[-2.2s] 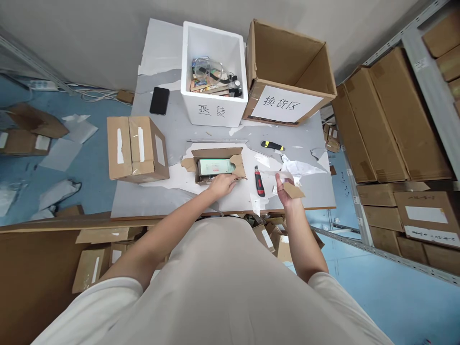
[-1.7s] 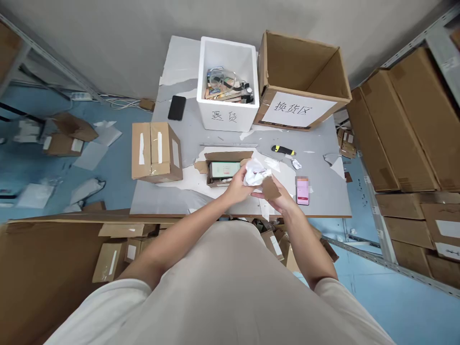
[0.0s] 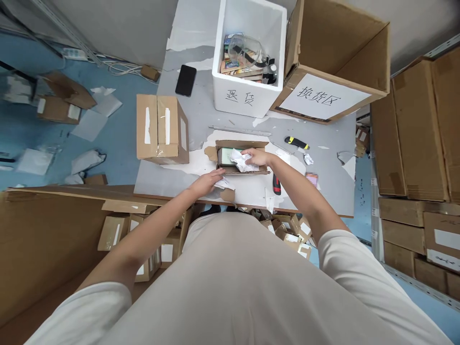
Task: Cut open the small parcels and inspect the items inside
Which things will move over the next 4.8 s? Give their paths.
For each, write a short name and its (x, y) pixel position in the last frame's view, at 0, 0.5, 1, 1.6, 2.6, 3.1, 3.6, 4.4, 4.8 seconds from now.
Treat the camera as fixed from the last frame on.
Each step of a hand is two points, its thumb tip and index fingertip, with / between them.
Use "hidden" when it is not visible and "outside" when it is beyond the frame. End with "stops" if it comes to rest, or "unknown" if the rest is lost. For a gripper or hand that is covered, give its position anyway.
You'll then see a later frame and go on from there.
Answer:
small open cardboard parcel: (239, 157) (239, 157) (239, 157) (239, 157) (239, 157) (242, 152) (245, 144) stops
green and white product box: (230, 156) (230, 156) (230, 156) (230, 156) (244, 158) (262, 140) (282, 169) (244, 185) (243, 187)
large crumpled white paper: (248, 189) (284, 149) (234, 172) (184, 187) (186, 180) stops
small crumpled white paper slip: (241, 160) (220, 171) hidden hidden hidden hidden hidden hidden hidden
torn cardboard scrap: (228, 195) (205, 148) (222, 151) (185, 168) (192, 163) stops
left hand: (217, 186)/(225, 182) (221, 167)/(220, 162) (219, 157)/(237, 161) (187, 185)/(180, 181) (220, 173)/(224, 174) (222, 168)/(226, 168) (232, 166)/(235, 153) (244, 197)/(243, 176) (243, 198)/(243, 178)
right hand: (245, 165)/(237, 158) (285, 148)/(289, 137) (245, 168)/(247, 163) (262, 169)/(259, 164) (223, 159)/(221, 157) (263, 150)/(269, 138) (283, 183)/(292, 170) (246, 195)/(240, 181) (249, 196)/(238, 187)

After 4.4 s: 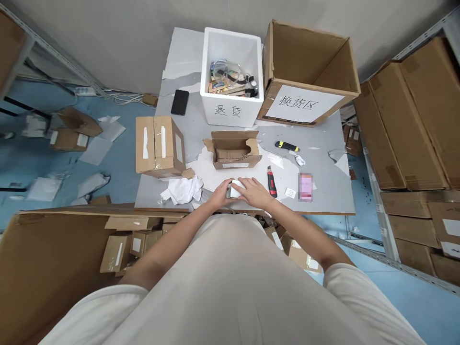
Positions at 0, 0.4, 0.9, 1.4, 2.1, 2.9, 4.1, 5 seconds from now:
cream bottle with steel lid: hidden hidden hidden hidden (239, 192) (235, 190) (261, 187) (267, 186)
left hand: (238, 201)/(235, 181) (238, 202)/(236, 183) (237, 203)/(237, 186) (243, 196)/(233, 172) (238, 201)/(240, 181) (238, 200)/(239, 183) (249, 221)/(258, 203) (248, 207)/(255, 196)
right hand: (239, 198)/(232, 185) (241, 199)/(231, 192) (242, 198)/(235, 187) (251, 177)/(254, 172) (246, 194)/(249, 184) (238, 196)/(239, 186) (286, 161)/(282, 159) (290, 167)/(290, 157)

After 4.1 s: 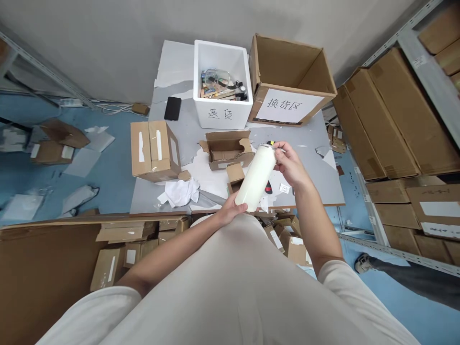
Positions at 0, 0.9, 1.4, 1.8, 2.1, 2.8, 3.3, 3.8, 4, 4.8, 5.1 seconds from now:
cream bottle with steel lid: (257, 177) (262, 176) (255, 172) (257, 172) (258, 172) (268, 160) (255, 174) (242, 183) (235, 183) (236, 189) (237, 188)
left hand: (248, 207)/(255, 194) (246, 196)/(252, 188) (249, 199)/(242, 184) (233, 188)/(250, 187) (241, 193)/(241, 186) (229, 193)/(229, 189) (245, 198)/(231, 175) (242, 197)/(233, 178) (239, 195)/(232, 177) (239, 200)/(229, 182) (241, 201)/(228, 184)
right hand: (277, 150)/(274, 151) (281, 154)/(280, 147) (276, 150)/(276, 145) (279, 146)/(276, 141) (282, 150)/(276, 142) (292, 146)/(293, 139) (270, 172)/(276, 164) (237, 191)/(241, 182) (232, 191)/(234, 185) (239, 199)/(241, 189) (245, 195)/(242, 190)

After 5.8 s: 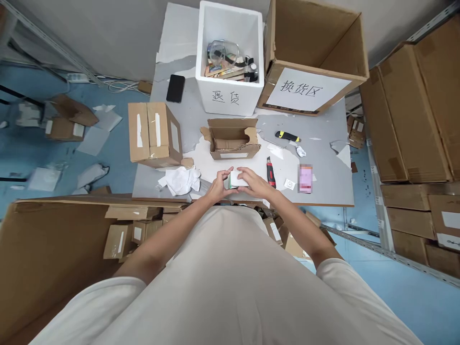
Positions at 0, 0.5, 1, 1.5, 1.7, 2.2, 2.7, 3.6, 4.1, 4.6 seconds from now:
small open cardboard parcel: (232, 139) (232, 139) (232, 139) (232, 139) (232, 139) (232, 139) (232, 139) (235, 136) (236, 144) (311, 203)
green and white product box: (236, 179) (235, 183) (243, 172) outside (296, 26) (317, 27) hidden hidden hidden hidden
large crumpled white paper: (181, 180) (181, 180) (184, 178) (188, 177) (187, 178) (188, 178) (189, 177) (199, 149) (208, 150) hidden
torn cardboard scrap: (188, 163) (188, 163) (188, 163) (188, 163) (188, 163) (188, 163) (188, 163) (198, 135) hidden hidden
left hand: (239, 193)/(230, 176) (238, 198)/(232, 174) (194, 189)/(177, 171) (191, 185)/(183, 170) (191, 185)/(183, 172) (192, 185)/(184, 173) (196, 185)/(185, 169) (203, 150)/(202, 150) (209, 159)/(210, 156) unknown
right hand: (237, 190)/(236, 181) (238, 200)/(235, 188) (245, 187)/(242, 179) (327, 0)/outside (302, 11)/(313, 6) (316, 22)/(324, 22) (303, 53)/(306, 53) (253, 160)/(256, 146) unknown

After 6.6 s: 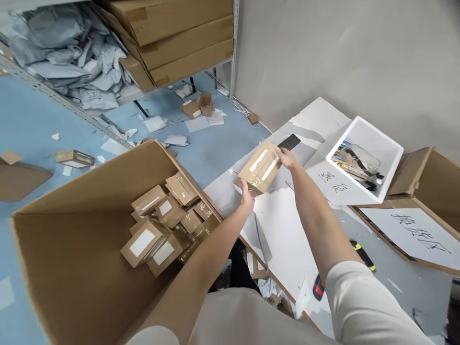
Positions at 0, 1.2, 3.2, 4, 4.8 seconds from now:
small taped cardboard parcel with white labels: (260, 168) (297, 245) (294, 238) (300, 240) (299, 236)
left hand: (238, 180)/(245, 180) (288, 220)/(283, 221) unknown
right hand: (277, 148)/(277, 149) (328, 283)/(319, 278) (303, 278)/(310, 263) (333, 271)/(320, 265) (314, 276)/(317, 263)

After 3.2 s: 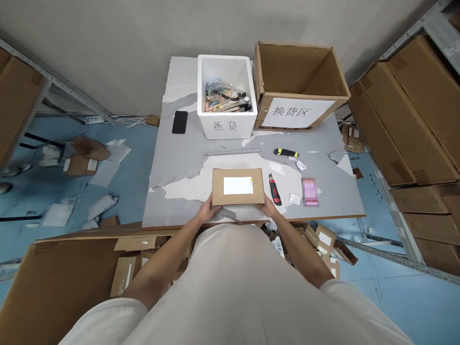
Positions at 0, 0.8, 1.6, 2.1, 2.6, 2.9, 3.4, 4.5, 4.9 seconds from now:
red and black utility knife: (275, 190) (275, 190) (275, 190) (275, 190) (275, 190) (275, 190) (275, 190) (267, 163) (220, 181)
right hand: (256, 206)/(255, 192) (263, 185)/(259, 188) (258, 199)/(258, 188) (258, 185)/(255, 190) (258, 209)/(258, 191) (258, 205)/(256, 192) unknown

